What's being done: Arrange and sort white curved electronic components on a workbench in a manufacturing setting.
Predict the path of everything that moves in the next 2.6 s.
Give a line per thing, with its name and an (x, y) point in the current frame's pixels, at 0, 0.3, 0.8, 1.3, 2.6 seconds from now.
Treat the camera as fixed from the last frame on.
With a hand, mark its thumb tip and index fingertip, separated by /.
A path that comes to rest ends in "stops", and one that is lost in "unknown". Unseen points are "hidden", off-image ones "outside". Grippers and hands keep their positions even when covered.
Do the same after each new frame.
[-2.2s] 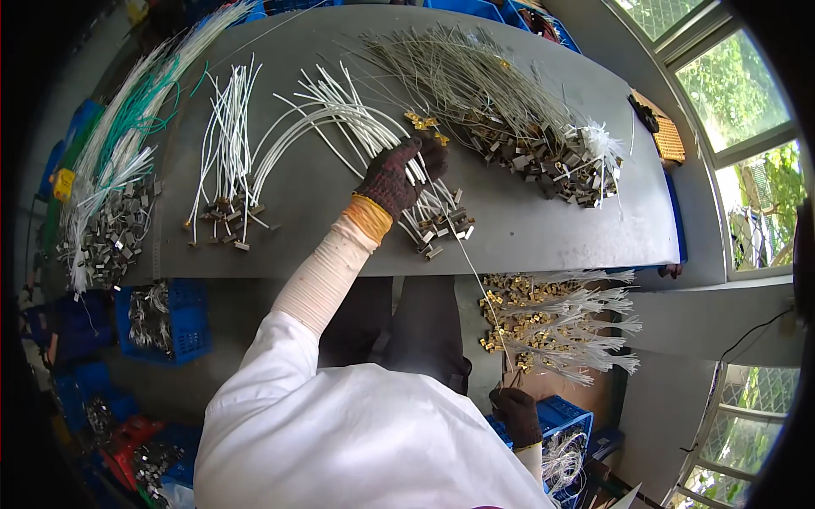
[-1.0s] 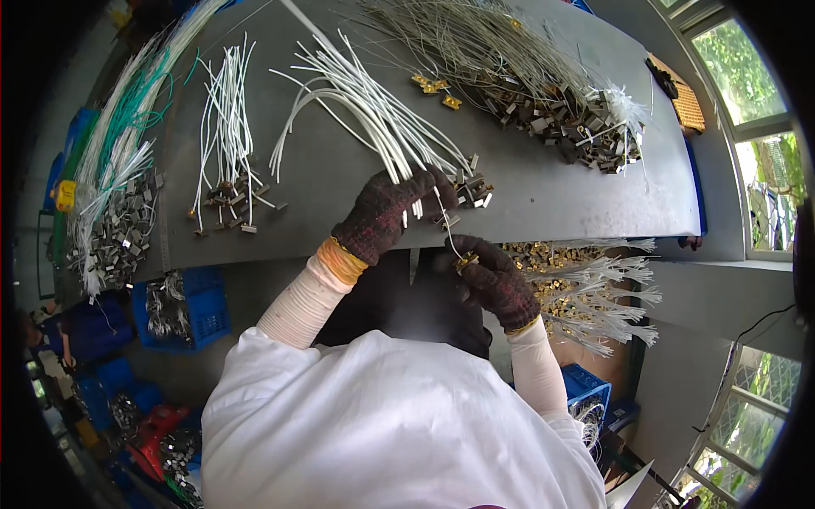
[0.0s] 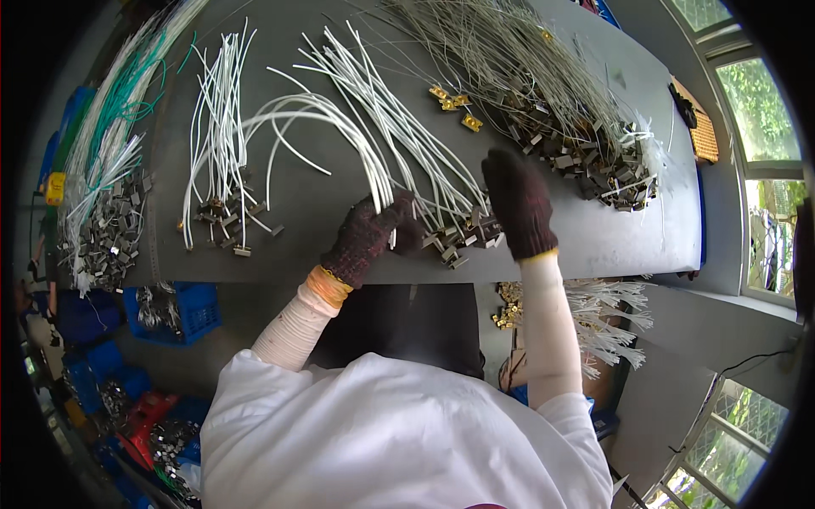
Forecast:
small bunch of curved white tubes: (334, 115) (331, 104) (344, 106) (329, 89) (331, 96)
thin wire with brass terminal: hidden hidden (471, 226) (477, 294) (474, 288)
left hand: (400, 206)/(407, 195) (413, 182)/(427, 183) (433, 159)/(443, 157) (416, 123)/(427, 117) (415, 137)/(434, 135)
right hand: (486, 165)/(493, 155) (476, 129)/(474, 112) (493, 294)/(494, 287) (514, 408)/(511, 402) (511, 397)/(509, 390)

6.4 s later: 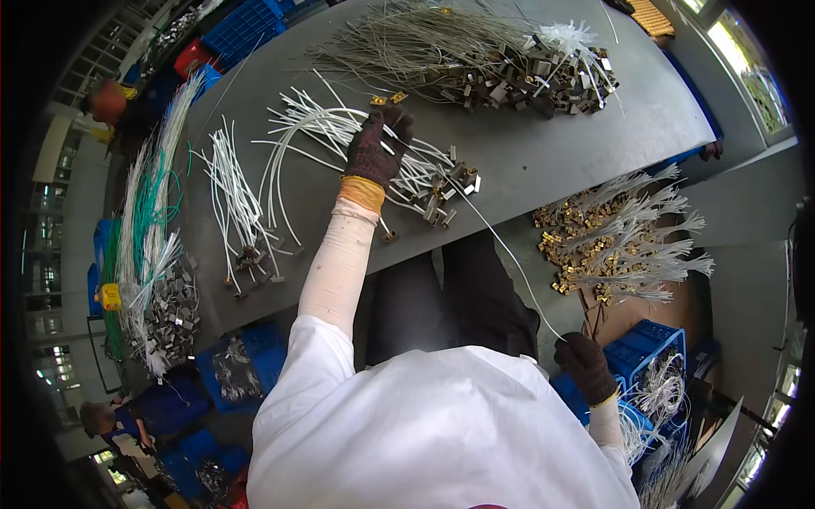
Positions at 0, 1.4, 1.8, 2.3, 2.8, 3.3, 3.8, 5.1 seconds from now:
small bunch of curved white tubes: (312, 125) (329, 167) (328, 167) (297, 154) (317, 131) (319, 128) (305, 131) (328, 150)
thin wire with brass terminal: (499, 239) (377, 162) (359, 150) hidden hidden hidden hidden hidden
thin wire with brass terminal: hidden hidden hidden (350, 63) (361, 88) (482, 210) (494, 228) (332, 159)
left hand: (377, 111)/(388, 107) (405, 194)/(419, 196) (420, 211)/(426, 200) (372, 181)/(389, 181) (389, 128)/(402, 121) (420, 131)/(427, 115) (390, 112)/(399, 106) (438, 219)/(447, 206)
right hand: (563, 349)/(558, 346) (434, 253)/(443, 226) (412, 224)/(424, 193) (403, 104)/(401, 90) (436, 156)/(432, 149) (556, 323)/(557, 325) (566, 356)/(566, 351) (429, 231)/(449, 175)

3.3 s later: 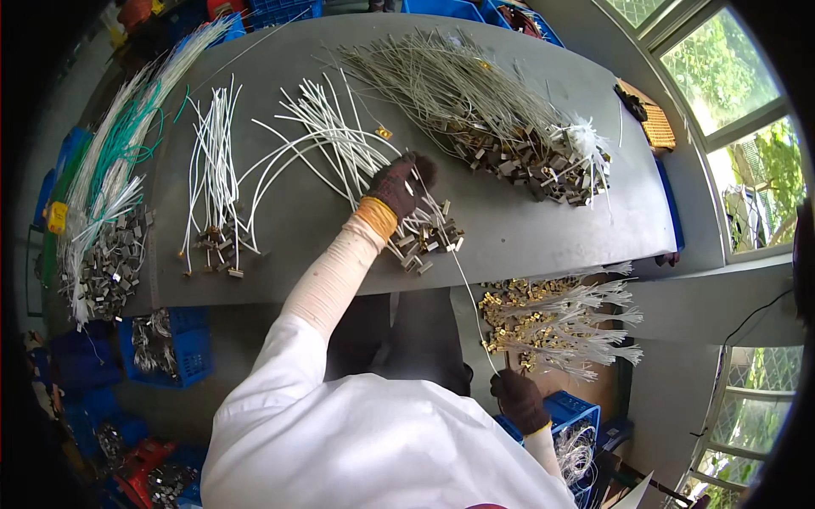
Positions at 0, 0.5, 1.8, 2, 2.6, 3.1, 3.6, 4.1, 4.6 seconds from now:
small bunch of curved white tubes: (325, 136) (313, 135) (338, 170) (322, 184) (367, 145) (337, 126) (317, 86) (294, 54) (203, 71)
bundle of white-sleeved wires with metal terminals: (369, 168) (369, 168) (369, 168) (369, 168) (369, 168) (369, 168) (328, 156) (274, 104) (269, 98)
thin wire with brass terminal: (461, 274) (466, 291) (360, 193) (340, 189) (332, 188) (332, 188) (332, 188) hidden hidden
thin wire with brass terminal: (357, 92) (357, 92) (357, 92) (357, 92) (357, 92) (357, 92) (357, 92) (357, 92) (383, 127)
left hand: (419, 176)/(430, 162) (402, 149)/(412, 147) (422, 272)/(432, 262) (413, 260)/(421, 248) (413, 271)/(421, 269) (351, 237)/(355, 229) (336, 178)/(335, 178) (259, 107)/(258, 110) (276, 106)/(279, 100)
right hand: (495, 383)/(496, 385) (497, 413)/(497, 408) (411, 281)/(443, 235) (404, 270)/(440, 226) (391, 262)/(391, 247) (464, 228)/(473, 206) (364, 196)/(373, 174) (303, 123)/(310, 108) (396, 174)/(395, 165)

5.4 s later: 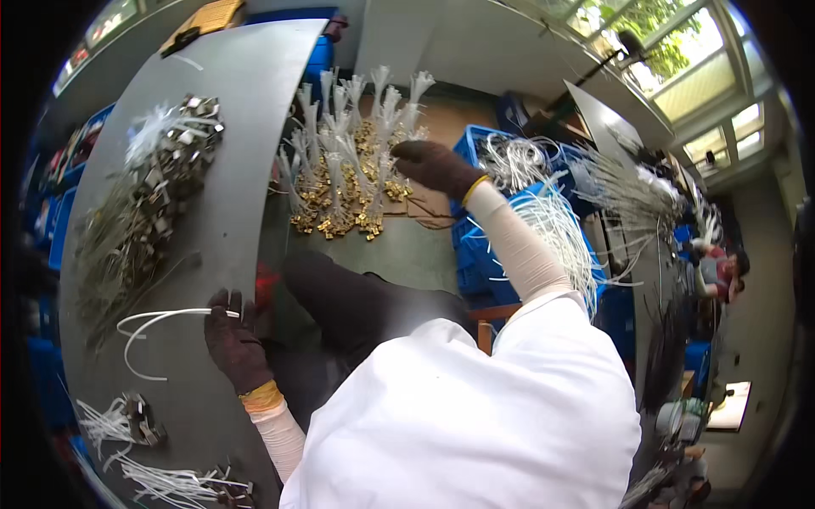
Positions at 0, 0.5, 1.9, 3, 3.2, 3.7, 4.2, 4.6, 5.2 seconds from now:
small bunch of curved white tubes: (150, 317) (231, 186) (272, 154) (262, 155) (252, 156) (148, 229) (115, 349) (124, 372) hidden
large bunch of curved white tubes: hidden hidden (544, 263) (645, 268) (669, 273) (661, 169) (118, 291) (120, 313) (167, 386)
left hand: (223, 304)/(224, 289) (280, 222)/(287, 213) (311, 203)/(315, 199) (311, 207)/(320, 200) (304, 211)/(317, 203) (226, 268)/(229, 248) (178, 363)/(182, 353) (182, 400)/(187, 394) (196, 394)/(184, 377)
right hand: (404, 166)/(402, 152) (573, 257)/(572, 260) (536, 271)/(548, 272) (641, 274)/(640, 278) (665, 271)/(661, 277) (681, 154)/(662, 124) (132, 313)/(133, 311) (132, 331)/(138, 330) (193, 393)/(191, 381)

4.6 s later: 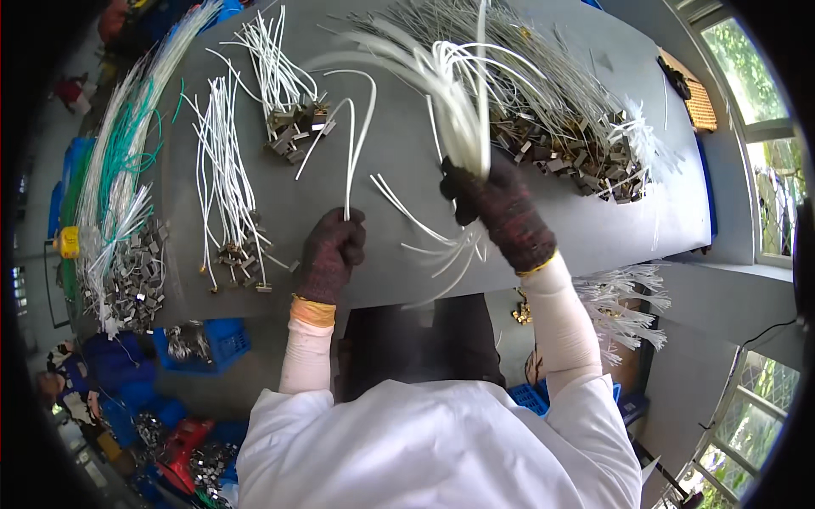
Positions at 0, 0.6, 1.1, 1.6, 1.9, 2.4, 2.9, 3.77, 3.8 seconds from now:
large bunch of curved white tubes: (467, 140) (390, 237) (324, 195) (317, 163) (375, 167) (361, 167) (366, 167) (383, 179) (381, 177)
left hand: (353, 217)/(361, 220) (397, 287)/(409, 260) (273, 119)/(283, 123) (319, 109)/(325, 116) (366, 133)/(381, 129) (337, 125)/(344, 125) (334, 117)/(337, 118) (391, 178)/(406, 170) (393, 178)/(409, 170)
right hand: (452, 171)/(446, 168) (390, 272)/(399, 257) (480, 309)/(476, 283) (703, 350)/(700, 322) (486, 202)/(484, 181) (456, 264)/(473, 221) (496, 293)/(495, 264) (436, 229)/(429, 215) (438, 230)/(430, 215)

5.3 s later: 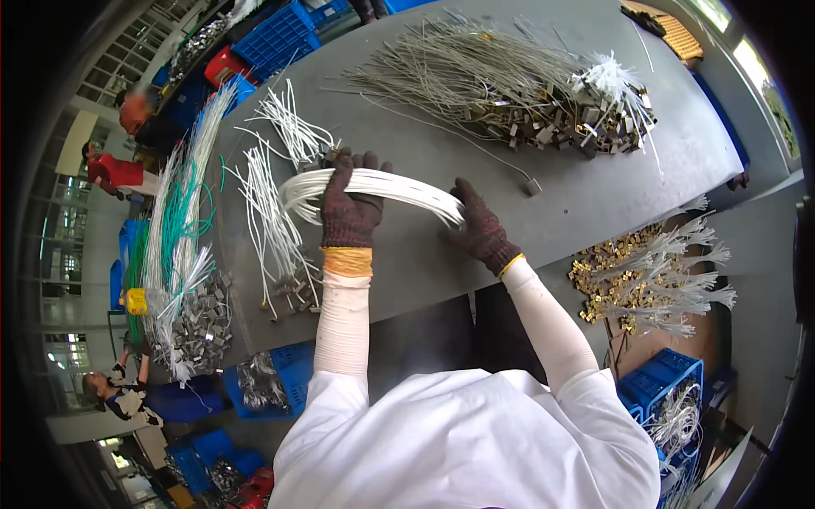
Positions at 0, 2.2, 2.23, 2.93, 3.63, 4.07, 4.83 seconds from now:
large bunch of curved white tubes: (369, 182) (385, 196) (384, 197) (382, 209) (381, 207) (384, 207) (393, 199)
left hand: (345, 159)/(347, 153) (450, 209)/(450, 196) (453, 210)/(453, 198) (432, 216)/(456, 204) (432, 218)/(458, 208) (440, 223)/(465, 214) (478, 237)/(484, 222)
right hand: (446, 231)/(462, 181) (485, 256)/(474, 232) (484, 258)/(472, 233) (518, 224)/(479, 211) (477, 253)/(470, 239) (475, 251)/(471, 243) (512, 235)/(497, 215)

